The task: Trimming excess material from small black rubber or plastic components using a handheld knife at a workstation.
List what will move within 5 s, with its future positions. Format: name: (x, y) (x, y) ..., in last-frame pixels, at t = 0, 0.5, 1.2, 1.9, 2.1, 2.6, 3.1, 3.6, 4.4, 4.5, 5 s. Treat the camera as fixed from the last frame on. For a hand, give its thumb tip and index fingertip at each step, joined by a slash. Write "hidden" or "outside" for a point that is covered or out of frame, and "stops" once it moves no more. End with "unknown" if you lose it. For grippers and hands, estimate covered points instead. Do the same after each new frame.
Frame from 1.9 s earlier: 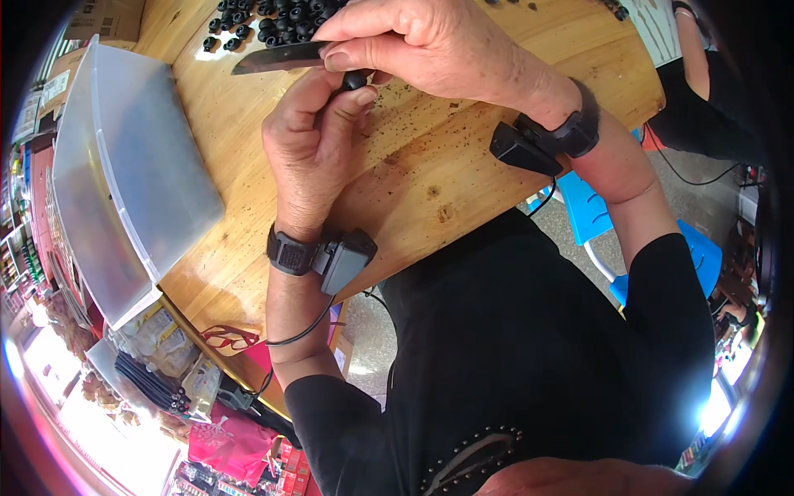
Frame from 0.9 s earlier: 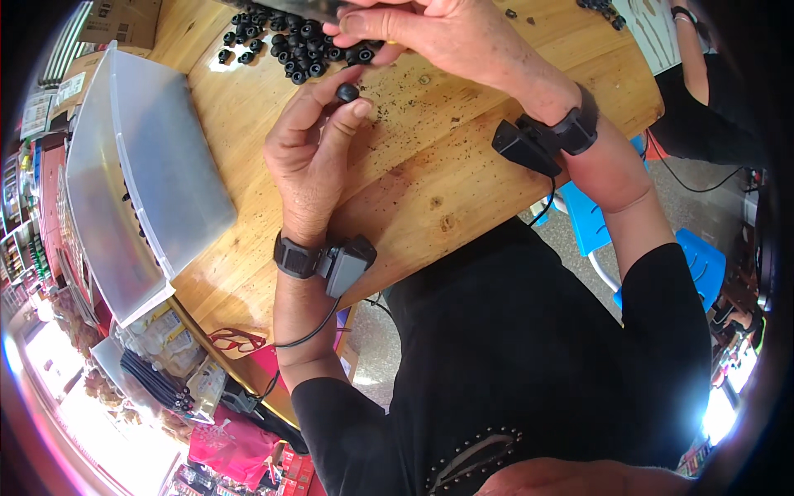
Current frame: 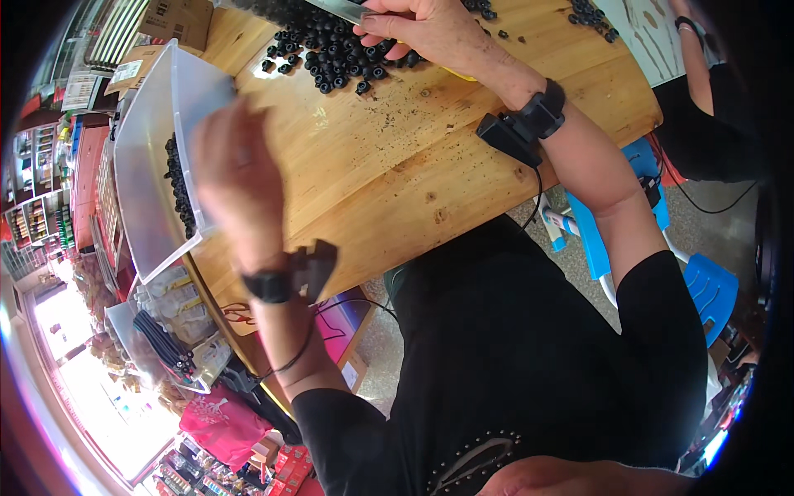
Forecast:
yellow-handled knife: (390, 29) (379, 29) (359, 61) (363, 55) (365, 62) (363, 57) (360, 68) (372, 48) (383, 34) (388, 23) (393, 19)
small black rubber cap: hidden hidden (347, 78) (357, 79) (347, 77) (359, 81) (350, 81) (336, 84) (308, 84) (262, 92) hidden
left hand: (263, 116)/(245, 101) (369, 89)/(361, 79) (349, 90)/(341, 69) (349, 90)/(356, 68) (342, 86)/(346, 65) (354, 91)/(358, 66) (351, 92)/(346, 68) (330, 98)/(335, 69) (306, 97)/(295, 74) (256, 104)/(243, 84) (194, 134)/(182, 125)
right hand: (361, 21)/(357, 26) (366, 30)/(357, 30) (359, 70)/(337, 60) (355, 62)/(347, 60) (356, 66)/(343, 63) (355, 63)/(346, 58) (354, 77)/(340, 66) (356, 49)/(339, 44) (363, 28)/(348, 24) (369, 19)/(355, 15) (371, 7)/(361, 8)

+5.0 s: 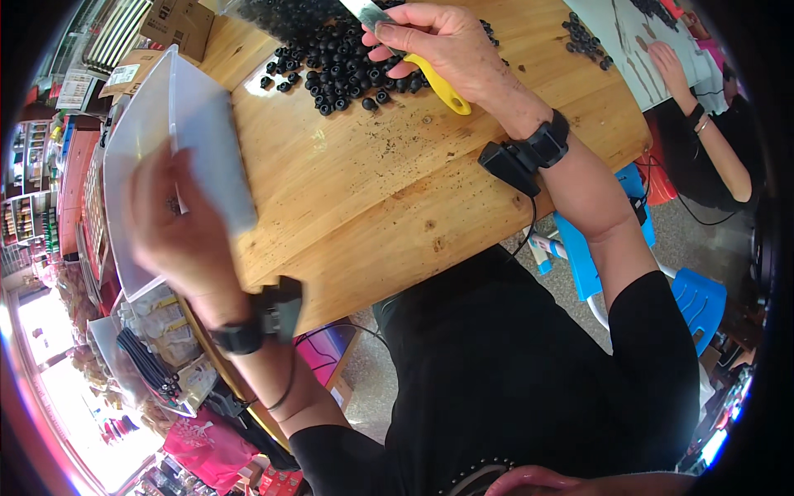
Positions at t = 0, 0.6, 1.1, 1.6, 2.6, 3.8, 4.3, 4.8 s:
yellow-handled knife: (399, 43) (391, 57) (395, 49) (386, 59) (368, 71) (380, 64) (371, 68) (366, 87)
left hand: (189, 151)/(178, 140) (364, 112)/(354, 110) (376, 106)/(360, 97) (358, 91)/(351, 77) (354, 97)/(346, 74) (357, 100)/(353, 69) (366, 108)/(360, 80) (357, 108)/(359, 82)
right hand: (379, 29)/(367, 29) (366, 48)/(356, 43) (379, 39)/(367, 30) (370, 54)/(357, 42) (363, 78)/(355, 71) (368, 64)/(360, 71) (364, 72)/(360, 69) (358, 89)/(348, 78)

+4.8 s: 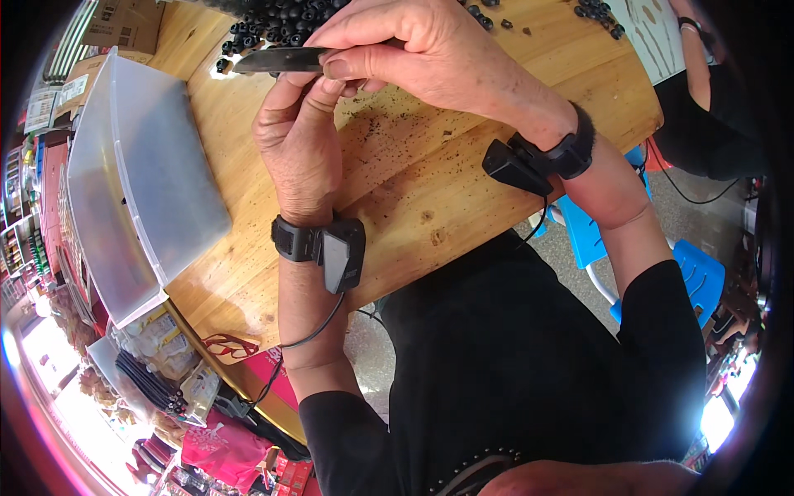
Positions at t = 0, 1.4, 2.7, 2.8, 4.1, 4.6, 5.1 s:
yellow-handled knife: (340, 61) (345, 23) (365, 21) (365, 19) outside (374, 43) (399, 25)
small black rubber cap: (330, 73) (332, 71) (301, 68) (287, 69) hidden hidden hidden
small black rubber cap: hidden hidden hidden hidden hidden (342, 59) (362, 51)
left hand: (331, 86)/(331, 54) (328, 90)/(325, 47) (311, 82)/(294, 52) (300, 84)/(278, 55) (322, 74)/(309, 66) (346, 62)/(340, 48) (370, 58)/(351, 43)
right hand: (330, 64)/(316, 52) (338, 30)/(334, 35) (340, 11)/(324, 11) (338, 12)/(322, 11) outside (353, 40)/(341, 38) (380, 18)/(365, 16)

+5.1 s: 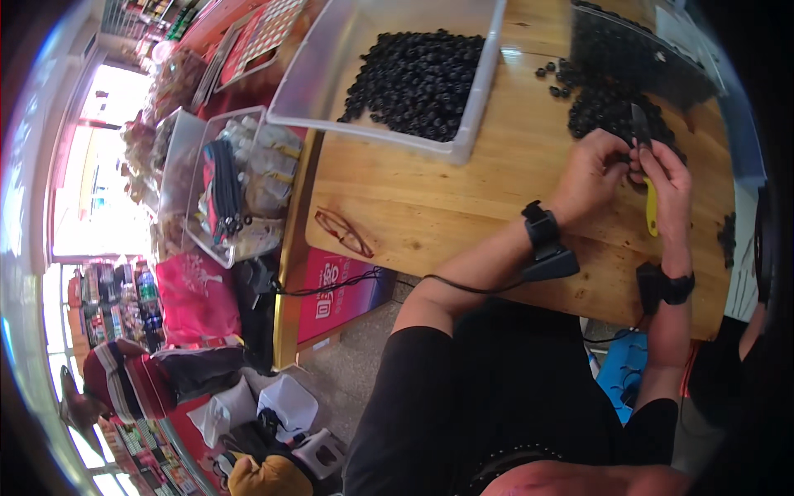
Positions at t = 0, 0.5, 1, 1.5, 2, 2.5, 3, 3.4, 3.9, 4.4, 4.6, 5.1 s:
yellow-handled knife: (646, 165) (648, 165) (637, 168) (650, 158) (627, 149) (621, 141) (619, 141) (634, 145) (635, 147) (625, 150) (626, 148) (639, 150)
small black rubber cap: (624, 160) (627, 149) (613, 138) (612, 144) (605, 139) (604, 139) (604, 143) (609, 142) (610, 142) (609, 147) (610, 153) (614, 152)
left hand: (623, 167)/(625, 151) (625, 156)/(624, 147) (613, 146)/(615, 131) (612, 153)/(614, 129) (603, 147)/(606, 124) (600, 148)/(605, 129) (602, 150)/(606, 136) (602, 148)/(610, 130) (605, 150)/(613, 127) (607, 156)/(613, 138) (609, 162)/(615, 143) (612, 159)/(622, 142)
right hand: (643, 153)/(635, 142) (644, 154)/(635, 141) (633, 159)/(625, 147) (645, 152)/(638, 136) (622, 146)/(619, 132) (615, 142)/(614, 124) (614, 149)/(616, 132) (629, 146)/(624, 132) (629, 149)/(628, 135) (621, 153)/(617, 133) (621, 149)/(620, 134) (637, 139)/(625, 131)

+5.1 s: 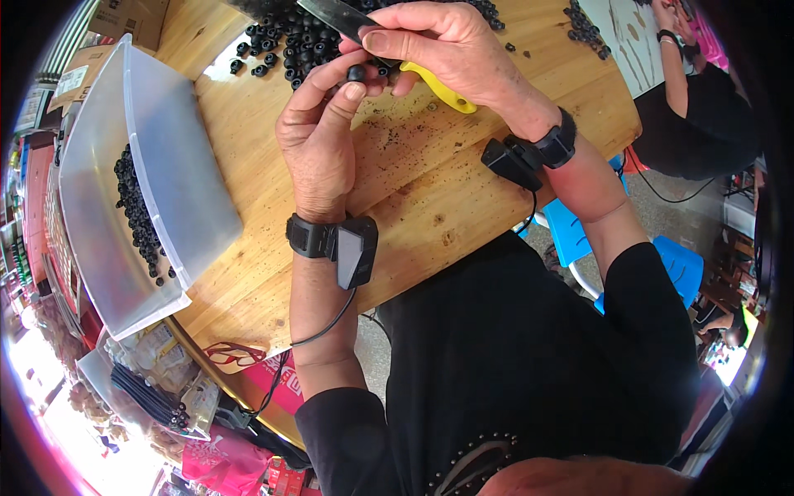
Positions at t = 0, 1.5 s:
left hand: (361, 85)/(357, 55) (107, 204)/(81, 212)

